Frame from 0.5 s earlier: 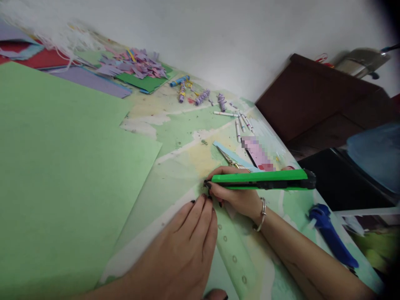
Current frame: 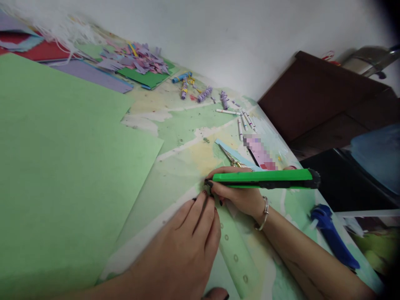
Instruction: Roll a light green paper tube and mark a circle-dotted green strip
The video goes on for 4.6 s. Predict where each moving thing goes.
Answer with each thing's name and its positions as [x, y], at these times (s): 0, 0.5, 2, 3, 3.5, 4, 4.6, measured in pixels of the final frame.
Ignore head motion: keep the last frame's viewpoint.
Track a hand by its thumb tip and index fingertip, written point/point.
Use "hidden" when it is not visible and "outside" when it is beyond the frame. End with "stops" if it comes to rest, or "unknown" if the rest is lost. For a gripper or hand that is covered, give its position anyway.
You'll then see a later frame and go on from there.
green utility knife: [261, 179] [262, 180] [262, 180] [263, 181] [263, 180] [265, 184] [281, 183]
light green paper strip with drawn circles: [231, 244] [232, 244] [232, 244] [233, 244] [232, 242] [232, 242] [241, 251]
left hand: [227, 284]/[219, 216] [232, 289]/[221, 216] [226, 285]/[220, 216] [220, 245]/[210, 199] [218, 248]/[209, 205] [217, 247]/[210, 204] [212, 222]/[208, 195]
right hand: [210, 184]/[207, 182] [210, 183]/[206, 181] [210, 184]/[207, 182] [209, 185]/[208, 184] [212, 184]/[209, 184] [210, 184]/[208, 184] [230, 170]/[227, 168]

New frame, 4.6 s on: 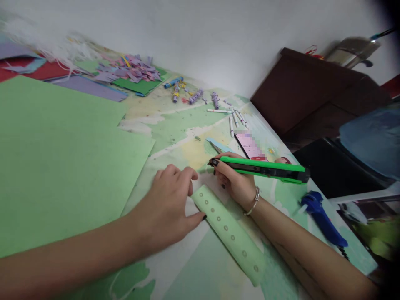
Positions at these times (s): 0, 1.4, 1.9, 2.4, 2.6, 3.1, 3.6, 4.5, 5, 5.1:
green utility knife: [260, 169] hidden hidden hidden [258, 197] [236, 185] [229, 184] [226, 189] [223, 192] [222, 191]
light green paper strip with drawn circles: [226, 231] [252, 258] [213, 203] [193, 187] [194, 187] [191, 187] [191, 184] [188, 187] stops
left hand: [201, 209]/[198, 186] [217, 240]/[216, 217] [193, 205]/[186, 204] [184, 208]/[174, 205] [184, 210]/[174, 208] [180, 205]/[176, 203] [171, 215]/[174, 197] [169, 218]/[176, 197] stops

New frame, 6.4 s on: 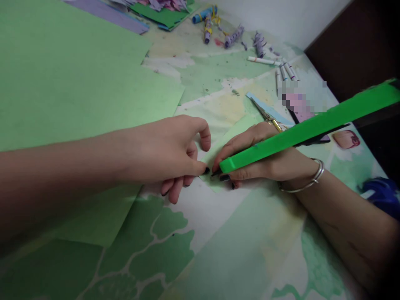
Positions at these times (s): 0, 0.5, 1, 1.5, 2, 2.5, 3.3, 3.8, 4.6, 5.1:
green utility knife: [303, 132] [306, 134] [309, 130] [312, 131] [319, 138] [334, 158] [322, 150] [324, 150] [325, 148] [324, 147]
left hand: [208, 175]/[212, 156] [207, 174]/[212, 155] [204, 175]/[211, 156] [206, 175]/[210, 157] [210, 173]/[213, 156] [212, 179]/[217, 160] [212, 181]/[220, 164] [211, 181]/[220, 164] [210, 173]/[219, 165] [209, 171]/[217, 165]
right hand: [227, 178]/[216, 172] [229, 178]/[217, 171] [227, 175]/[218, 172] [228, 176]/[220, 175] [228, 180]/[218, 172] [233, 178]/[225, 170] [236, 185]/[222, 175] [235, 184]/[221, 174] stops

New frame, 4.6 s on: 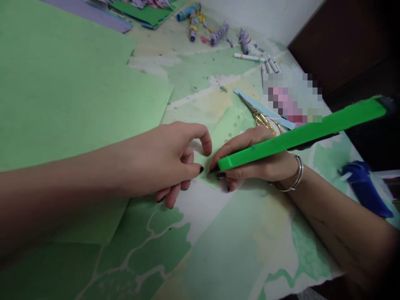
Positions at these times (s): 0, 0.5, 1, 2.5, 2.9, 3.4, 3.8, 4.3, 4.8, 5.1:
green utility knife: [299, 137] [298, 136] [299, 135] [310, 159] [312, 154] [312, 151] [317, 153] [317, 145] stops
light green paper strip with drawn circles: [223, 137] [223, 137] [222, 138] [210, 139] [209, 139] [209, 138] [209, 136] [205, 132] stops
left hand: [201, 168]/[210, 160] [200, 166]/[209, 160] [201, 173]/[209, 160] [192, 200]/[204, 197] [202, 231]/[216, 197] [203, 229]/[215, 193] [204, 225]/[214, 200] [205, 222]/[220, 192] stops
right hand: [224, 175]/[212, 167] [223, 174]/[213, 167] [221, 175]/[213, 167] [225, 180]/[216, 173] [227, 178]/[215, 172] [227, 176]/[217, 172] [228, 176]/[217, 172] [229, 169]/[219, 163] stops

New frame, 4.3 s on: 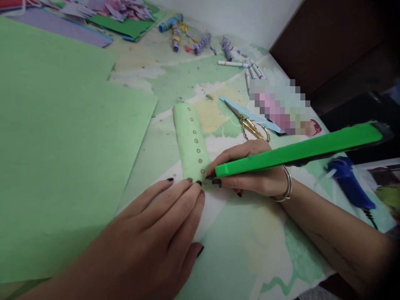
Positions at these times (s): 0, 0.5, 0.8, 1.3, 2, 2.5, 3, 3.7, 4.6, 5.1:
green utility knife: [295, 153] [293, 154] [293, 154] [293, 152] [297, 154] [302, 156] [295, 154] [305, 166] [296, 151] [299, 151]
light green paper strip with drawn circles: [191, 144] [191, 144] [190, 144] [190, 144] [190, 144] [192, 144] [188, 139] [187, 139] [174, 136] [174, 134]
left hand: [196, 237]/[208, 204] [198, 238]/[209, 204] [198, 240]/[209, 205] [197, 242]/[208, 206] [197, 241]/[209, 205] [195, 242]/[210, 205] [201, 253]/[214, 217] [194, 248]/[210, 191] [194, 232]/[211, 180] [195, 232]/[212, 179]
right hand: [217, 180]/[208, 174] [217, 181]/[207, 175] [217, 180]/[208, 175] [218, 179]/[208, 176] [217, 179]/[209, 177] [216, 180]/[212, 177] [216, 175]/[211, 171] [219, 172]/[208, 168] [219, 165]/[208, 161] [219, 164]/[209, 161]

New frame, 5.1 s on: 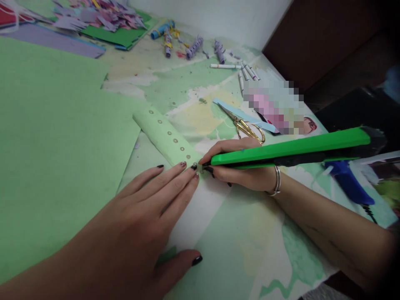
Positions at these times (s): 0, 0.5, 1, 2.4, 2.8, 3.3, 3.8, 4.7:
green utility knife: [289, 152] [286, 147] [290, 147] [285, 143] [285, 142] [285, 143] [286, 143] [282, 146]
light green paper strip with drawn circles: [166, 140] [158, 146] [159, 144] [165, 168] [165, 168] [168, 177] [167, 178] [172, 186]
left hand: [191, 238]/[206, 183] [186, 235]/[206, 182] [195, 237]/[210, 180] [180, 202]/[198, 168] [176, 201]/[198, 168] [183, 212]/[200, 169] [184, 211]/[198, 169] [194, 221]/[199, 172]
right hand: [213, 167]/[203, 164] [213, 162]/[203, 160] [214, 161]/[204, 158] [216, 161]/[207, 160] [216, 162]/[208, 159] stops

